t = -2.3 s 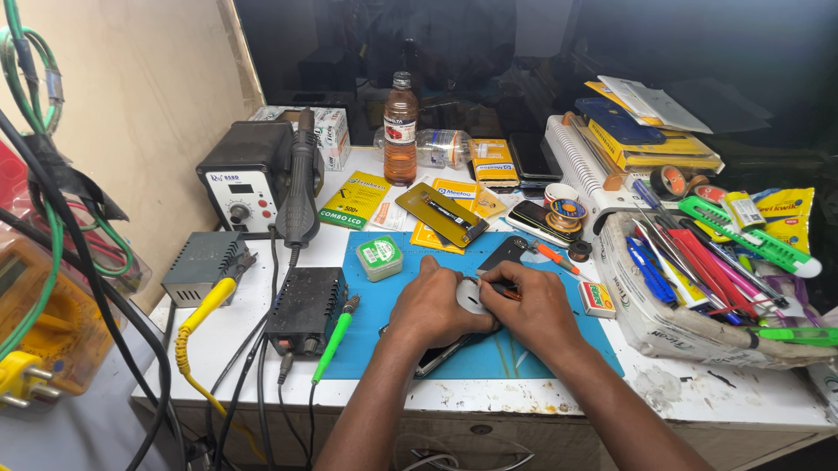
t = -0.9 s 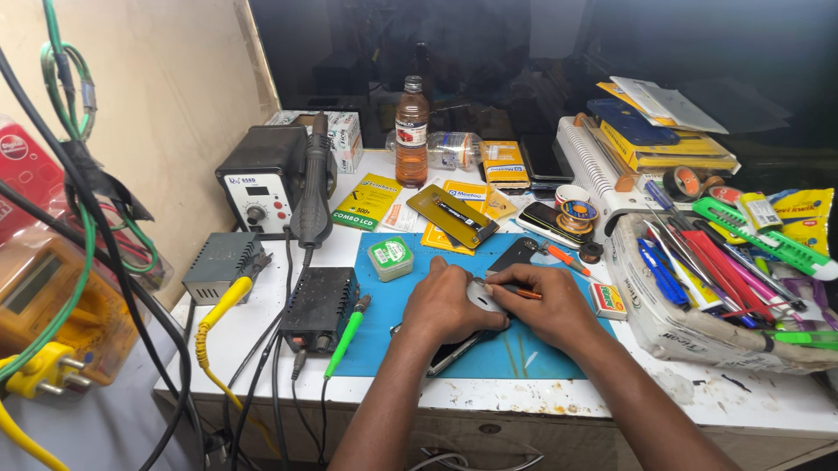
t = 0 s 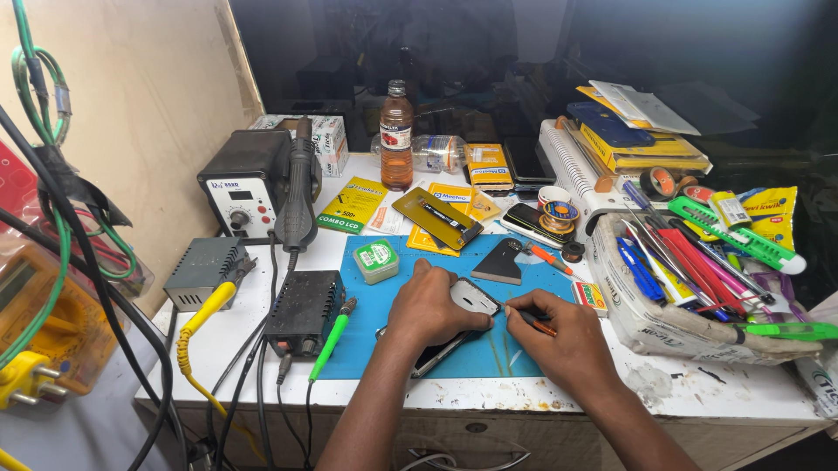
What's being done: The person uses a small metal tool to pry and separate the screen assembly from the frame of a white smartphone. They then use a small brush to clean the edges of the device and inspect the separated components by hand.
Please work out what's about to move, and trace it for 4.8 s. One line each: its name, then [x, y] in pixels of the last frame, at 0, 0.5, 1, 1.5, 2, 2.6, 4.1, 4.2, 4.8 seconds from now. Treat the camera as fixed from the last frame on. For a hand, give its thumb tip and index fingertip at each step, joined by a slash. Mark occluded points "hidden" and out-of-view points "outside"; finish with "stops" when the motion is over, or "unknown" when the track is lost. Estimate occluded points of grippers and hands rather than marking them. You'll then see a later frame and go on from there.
thin orange-handled metal tool: [533, 322] [519, 308] [514, 281] [506, 282] stops
white and yellow glue tube: [672, 277] [672, 277] [672, 277] [672, 277] [672, 277] [719, 193] [657, 269] stops
right hand: [509, 317]/[511, 307] [496, 304]/[500, 293] [487, 276]/[492, 266] [666, 235]/[664, 215] [715, 271]/[723, 259] [731, 219]/[757, 200] [698, 266]/[713, 278] [703, 270]/[719, 260] outside

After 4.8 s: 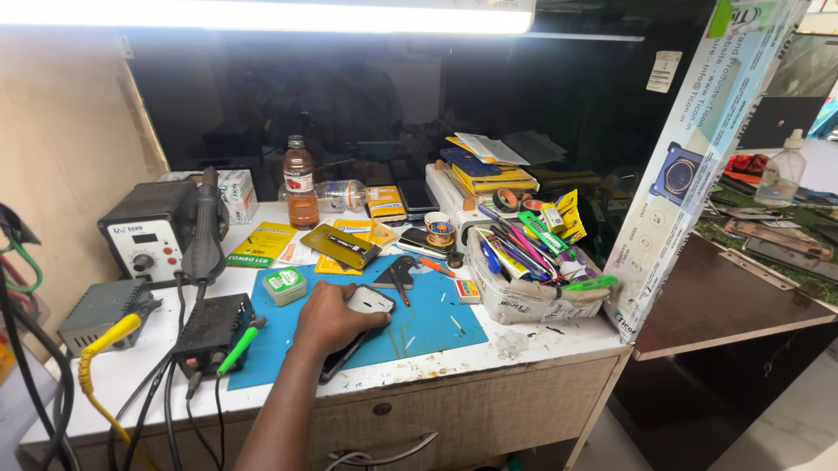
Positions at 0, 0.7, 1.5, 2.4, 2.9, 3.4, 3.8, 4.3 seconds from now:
white smartphone frame: [352, 330] [344, 331] [356, 322] [371, 243] [364, 239] [360, 235] [326, 225] [345, 233]
small purple brush: [574, 263] [574, 263] [573, 211] [384, 176] [374, 175] [383, 175] [394, 264] [368, 194]
left hand: [387, 321]/[350, 291] [377, 320]/[338, 290] [390, 312]/[350, 280] [356, 219]/[351, 216] [351, 214]/[347, 207] [349, 211]/[347, 206] [306, 205]/[299, 202] [330, 207]/[326, 202]
right hand: [600, 433]/[601, 409] [548, 380]/[543, 347] [560, 214]/[567, 201] [372, 187]/[374, 163] [370, 176]/[365, 165] [375, 170]/[384, 158] [373, 254]/[380, 246] [356, 198]/[357, 184]

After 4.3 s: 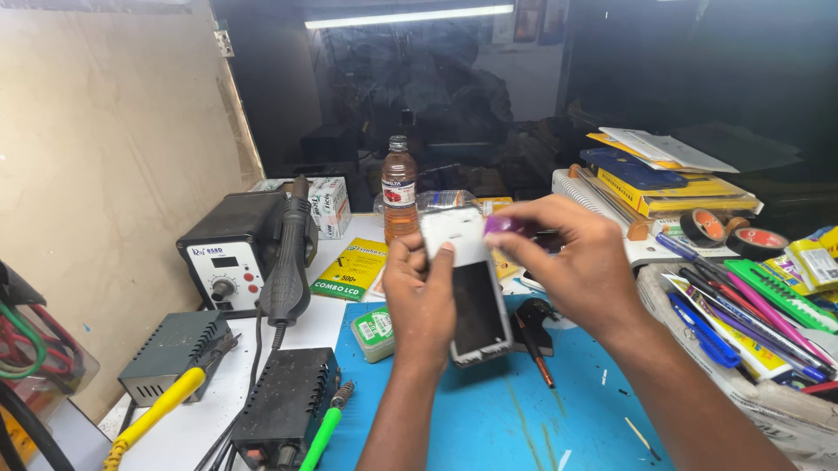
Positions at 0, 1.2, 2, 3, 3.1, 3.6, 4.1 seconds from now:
white smartphone frame: [466, 284] [466, 295] [418, 288] [485, 264] [493, 289] [501, 311] [464, 281]
small purple brush: [519, 233] [467, 318] [547, 377] [533, 392] stops
left hand: [446, 244]/[440, 236] [398, 234]/[475, 228] [341, 255]/[373, 220] [339, 242]/[441, 218] [391, 226]/[495, 232] [516, 268]/[545, 301] [448, 224]/[497, 253]
right hand: [497, 239]/[499, 215] [454, 292]/[467, 284] [509, 380]/[513, 358] [557, 209]/[536, 210] [554, 210]/[530, 214] [532, 222]/[524, 214] [501, 246]/[489, 250]

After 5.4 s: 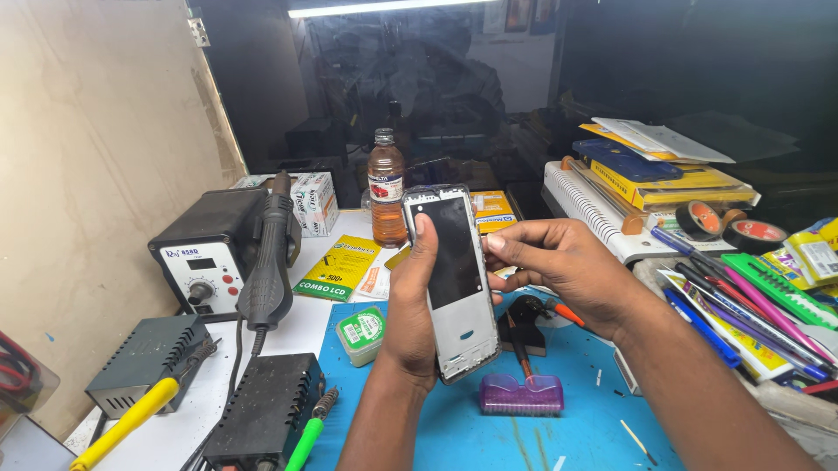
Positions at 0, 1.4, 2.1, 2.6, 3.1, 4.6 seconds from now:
white smartphone frame: [452, 283] [438, 273] [432, 274] [440, 274] [444, 269] [428, 269]
left hand: [416, 218]/[490, 236] [403, 227]/[468, 250] [401, 226]/[467, 254] [411, 228]/[472, 257] [427, 234]/[476, 257] [388, 229]/[457, 197]
right hand: [497, 242]/[482, 253] [478, 262]/[469, 248] [483, 260]/[468, 249] [498, 249]/[480, 247] [503, 236]/[480, 245] [499, 244]/[488, 234]

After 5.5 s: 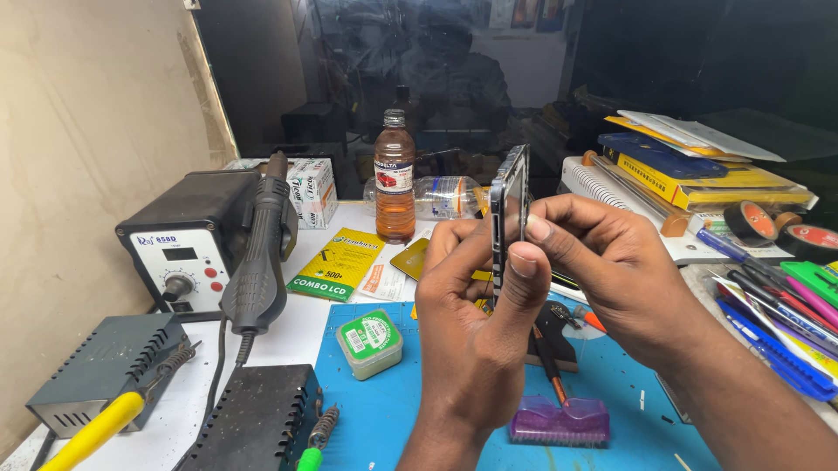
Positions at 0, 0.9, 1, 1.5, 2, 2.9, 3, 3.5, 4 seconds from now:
white smartphone frame: [512, 268] [513, 263] [514, 263] [515, 264] [512, 265] [502, 269] [500, 269] [493, 272] [481, 263]
left hand: [540, 254]/[544, 235] [532, 265]/[550, 238] [534, 262]/[553, 240] [527, 255]/[554, 243] [517, 253]/[551, 267] [495, 246]/[537, 272] [489, 247]/[536, 266] [473, 240]/[531, 253] [478, 243]/[531, 266]
right hand: [539, 227]/[514, 236] [554, 224]/[522, 227] [553, 227]/[518, 230] [552, 228]/[516, 227] [555, 229]/[525, 231] [542, 248]/[530, 241] [541, 243]/[527, 234] [539, 248]/[530, 230] [522, 257]/[507, 234]

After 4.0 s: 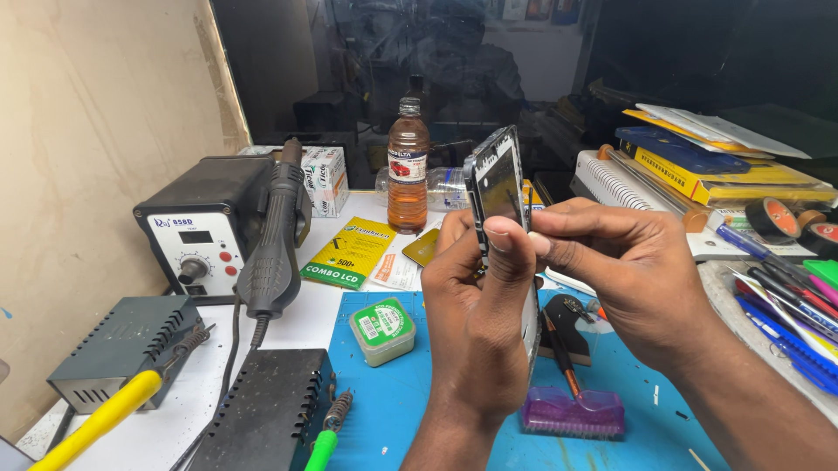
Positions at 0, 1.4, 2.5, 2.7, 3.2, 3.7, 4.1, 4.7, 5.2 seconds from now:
white smartphone frame: [507, 251] [501, 273] [500, 282] [499, 279] [507, 286] [507, 284] [521, 291] [543, 297] [541, 291]
left hand: [508, 229]/[556, 256] [454, 217]/[537, 259] [477, 220]/[529, 258] [462, 214]/[529, 253] [462, 215]/[544, 250] [477, 221]/[541, 252] [434, 204]/[565, 217] [444, 202]/[604, 194] [437, 204]/[598, 187]
right hand: [543, 248]/[528, 224] [531, 258]/[515, 238] [552, 283]/[520, 251] [566, 239]/[542, 220] [545, 256]/[518, 240] [540, 258]/[512, 238] [581, 244]/[546, 245] [616, 249]/[598, 259] [620, 246]/[590, 256]

